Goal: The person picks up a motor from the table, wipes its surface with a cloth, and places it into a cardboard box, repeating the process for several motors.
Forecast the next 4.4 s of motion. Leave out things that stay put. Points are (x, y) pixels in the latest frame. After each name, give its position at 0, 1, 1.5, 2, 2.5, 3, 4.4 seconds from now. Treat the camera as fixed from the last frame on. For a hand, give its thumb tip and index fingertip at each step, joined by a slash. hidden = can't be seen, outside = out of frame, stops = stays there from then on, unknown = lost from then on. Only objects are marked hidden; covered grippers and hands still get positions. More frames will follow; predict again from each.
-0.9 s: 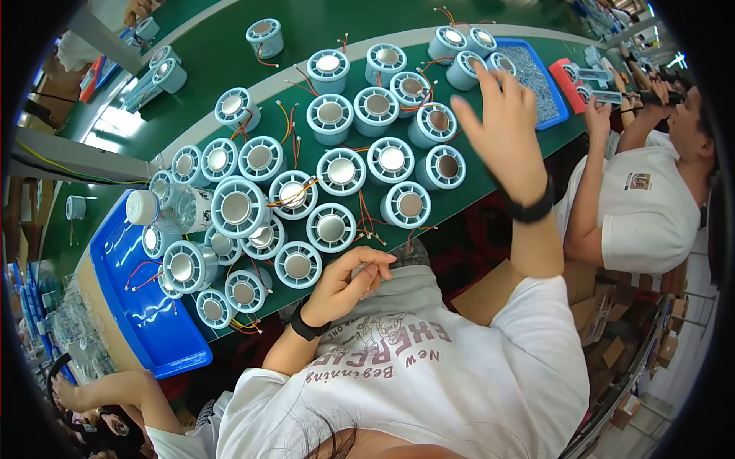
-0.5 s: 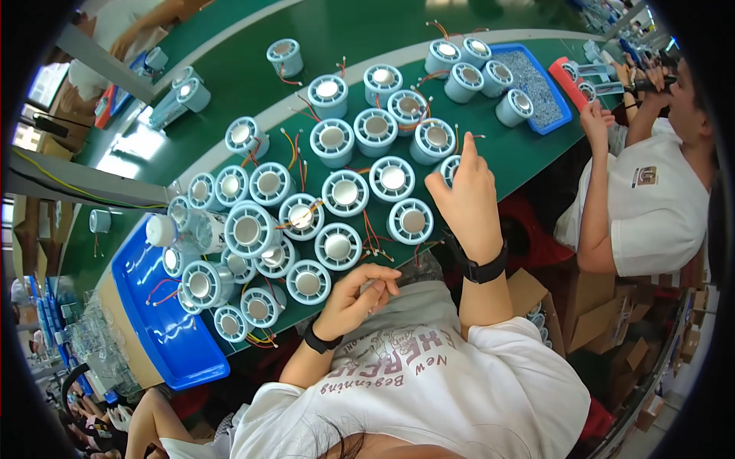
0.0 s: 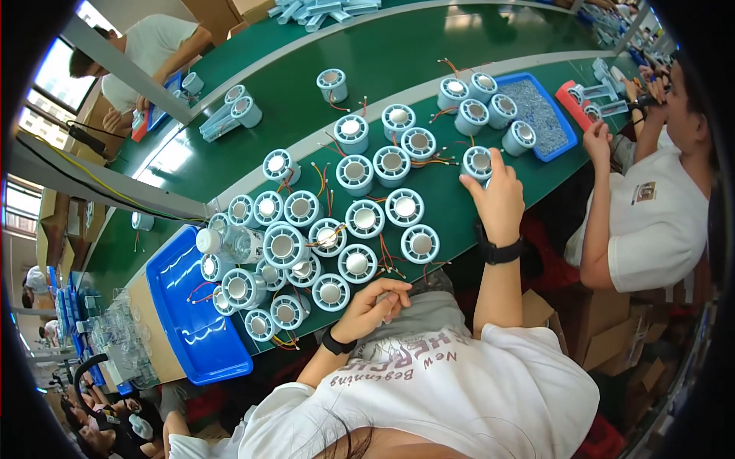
light blue motor with wires: (332, 85) (366, 72) (382, 161) (408, 342) (416, 337) (440, 358) (323, 374)
light blue motor with wires: (478, 164) (484, 149) stops
light blue motor with wires: (474, 190) (502, 175) stops
small white cloth: (385, 301) hidden hidden (384, 338) (395, 354) hidden (295, 380)
left hand: (394, 297)/(409, 288) (401, 312)/(417, 305) (383, 336)/(390, 312) (403, 354)/(419, 293) (375, 312)/(445, 326) (398, 371)/(439, 367) (323, 411)/(304, 338)
right hand: (466, 180)/(492, 151) (390, 78)/(349, 59) (433, 173)/(404, 113) (468, 333)/(443, 267) (462, 346)/(419, 287) (471, 367)/(421, 322) (385, 380)/(310, 328)

